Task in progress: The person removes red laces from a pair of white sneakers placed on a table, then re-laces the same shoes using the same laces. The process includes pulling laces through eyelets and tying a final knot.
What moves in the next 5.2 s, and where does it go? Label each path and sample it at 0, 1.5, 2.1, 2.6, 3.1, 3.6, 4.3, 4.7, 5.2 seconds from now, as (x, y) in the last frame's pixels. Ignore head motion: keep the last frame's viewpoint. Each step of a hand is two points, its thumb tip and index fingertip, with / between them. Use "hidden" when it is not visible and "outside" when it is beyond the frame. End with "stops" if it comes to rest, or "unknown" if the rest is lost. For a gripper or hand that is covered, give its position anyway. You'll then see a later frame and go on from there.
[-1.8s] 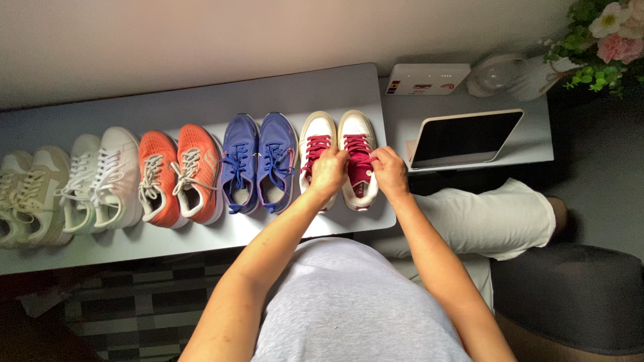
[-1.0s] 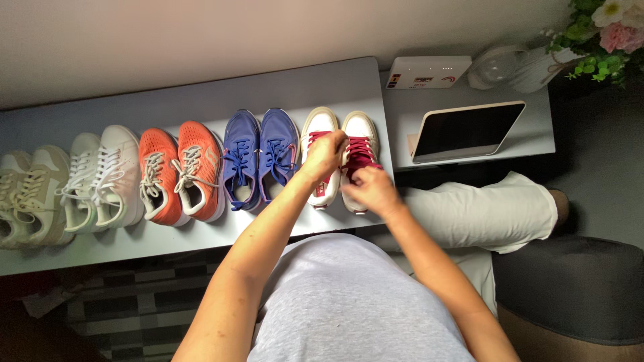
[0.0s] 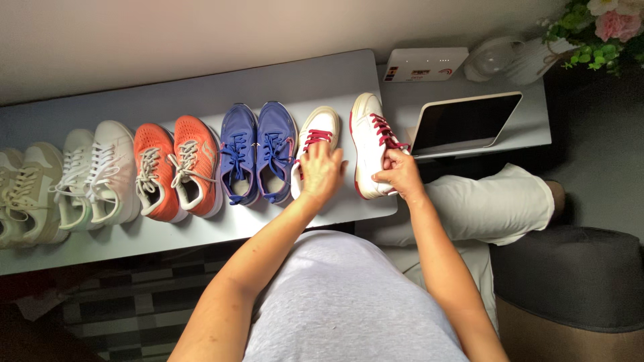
white sneaker with red tongue: (372, 147) (352, 158) (352, 155) (352, 154) (352, 151) (349, 152) (347, 155) stops
red shoelace: (385, 134) (353, 147) (353, 147) (352, 145) (352, 141) (349, 144) (347, 143) (345, 145) (342, 146)
left hand: (342, 166)/(336, 160) (338, 150)/(342, 152) (343, 153)/(346, 154) (339, 163)/(340, 160) (341, 167)/(332, 163) (337, 159)/(332, 160) (323, 132)/(328, 144) (328, 148)/(326, 145) (321, 172)/(320, 174)
right hand: (375, 178)/(382, 166) (372, 160)/(371, 160) (377, 158)/(375, 156) (365, 175)/(364, 149) (360, 176)/(373, 154) (361, 177)/(370, 158) (361, 180)/(365, 165) (358, 181)/(363, 163) (353, 183)/(363, 163)

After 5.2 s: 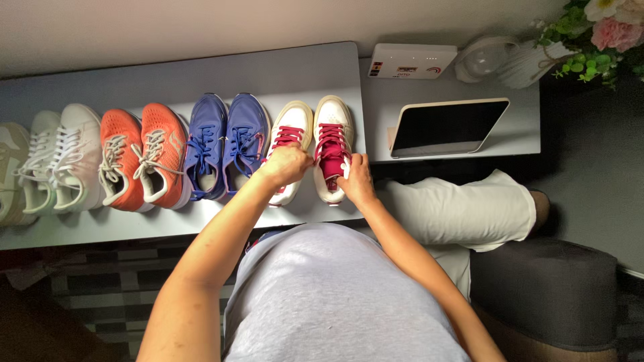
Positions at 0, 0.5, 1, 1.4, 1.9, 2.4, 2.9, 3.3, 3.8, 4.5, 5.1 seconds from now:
red shoelace: (331, 140) (332, 137) (330, 140) (331, 141) (329, 140) (327, 139) (322, 142) (318, 140) (322, 134) (333, 138) (323, 145)
left hand: (308, 166)/(307, 167) (328, 165)/(333, 148) (336, 208)/(332, 191) (340, 204)/(330, 187) (343, 201)/(332, 185) (345, 200)/(334, 184) (344, 198)/(333, 183) (342, 194)/(328, 184) (342, 189)/(329, 176) (325, 168)/(314, 155) (217, 123)/(237, 130)
right hand: (341, 178)/(352, 158) (352, 164)/(348, 155) (350, 162)/(354, 152) (350, 153)/(347, 153) (353, 160)/(356, 161) (372, 145)/(363, 142) (352, 196)/(346, 192) (364, 169)/(354, 166) (345, 135)/(337, 123) (346, 159)/(348, 151) (361, 168)/(357, 163)

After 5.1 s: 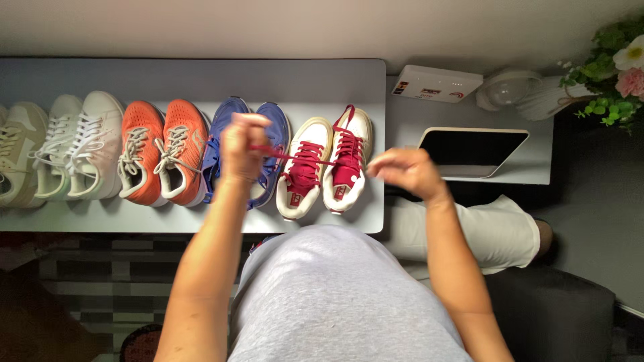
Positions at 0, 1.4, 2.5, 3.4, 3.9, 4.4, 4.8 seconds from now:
left hand: (243, 118)/(261, 127) (335, 157)/(337, 159) (344, 168)/(339, 169) (355, 170)/(360, 157) (333, 172)/(326, 157) (327, 161)/(319, 150) (340, 173)/(332, 172)
right hand: (382, 175)/(378, 170) (353, 184)/(357, 165) (357, 171)/(358, 167) (358, 176)/(356, 169) (359, 175)/(358, 163) (342, 168)/(339, 159) (342, 167)/(343, 165)

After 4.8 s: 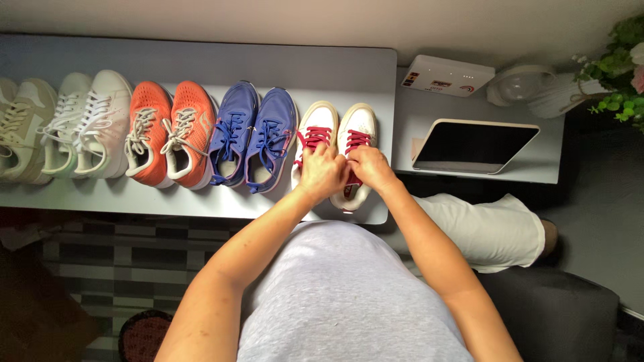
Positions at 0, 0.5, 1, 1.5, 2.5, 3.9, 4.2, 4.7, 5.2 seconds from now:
white sneaker with red tongue: (354, 158) (367, 154) (353, 161) (352, 164) (353, 163) (356, 162) (359, 163) (357, 163) (352, 161)
left hand: (346, 168)/(338, 166) (343, 169)/(336, 170) (338, 171)/(334, 168) (334, 174)/(332, 173) (337, 171)/(331, 174) (307, 136)/(307, 125) (358, 177)/(363, 168) (361, 170)/(361, 166) (365, 175)/(354, 167)
right hand: (348, 161)/(350, 159) (374, 144)/(373, 148) (340, 162)/(341, 161) (409, 104)/(406, 102) (340, 106)/(335, 100) (360, 186)/(374, 175) (373, 214)/(367, 205) (366, 186)/(372, 173) (358, 185)/(365, 176)

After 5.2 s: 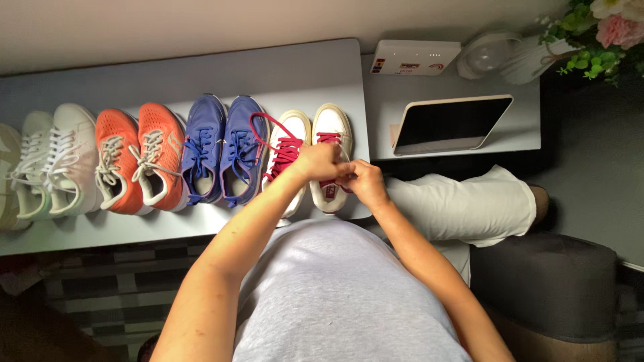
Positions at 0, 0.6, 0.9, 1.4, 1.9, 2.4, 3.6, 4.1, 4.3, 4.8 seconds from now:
left hand: (345, 170)/(333, 163) (342, 160)/(333, 158) (353, 156)/(354, 158) (346, 164)/(346, 153) (331, 140)/(328, 148) (322, 145)/(316, 141) (321, 153)/(313, 125) (299, 131)/(304, 118) (326, 161)/(326, 141) (324, 156)/(325, 149)
right hand: (339, 181)/(345, 171) (339, 182)/(343, 172) (341, 179)/(344, 169) (341, 177)/(345, 169) (345, 178)/(350, 169) (350, 163)/(348, 153) (351, 161)/(348, 152) (377, 143)/(377, 123) (443, 145)/(450, 129) (357, 158)/(358, 150)

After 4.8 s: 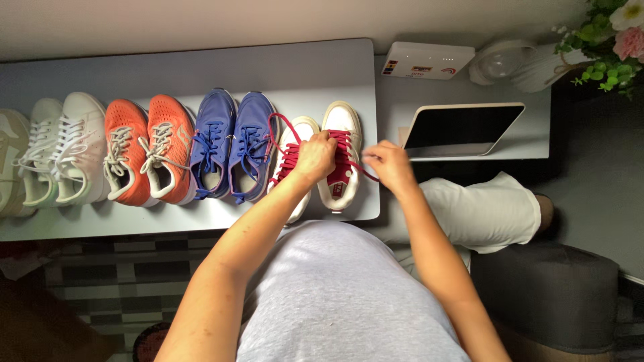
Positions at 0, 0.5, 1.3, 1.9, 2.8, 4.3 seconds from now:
left hand: (330, 155)/(331, 148) (337, 146)/(336, 148) (330, 152)/(329, 149) (322, 143)/(317, 145) (321, 167)/(316, 162) (319, 173)/(316, 168)
right hand: (364, 159)/(365, 152) (346, 163)/(346, 154) (333, 183)/(349, 148) (340, 178)/(349, 152) (341, 136)/(342, 141) (370, 102)/(370, 103)

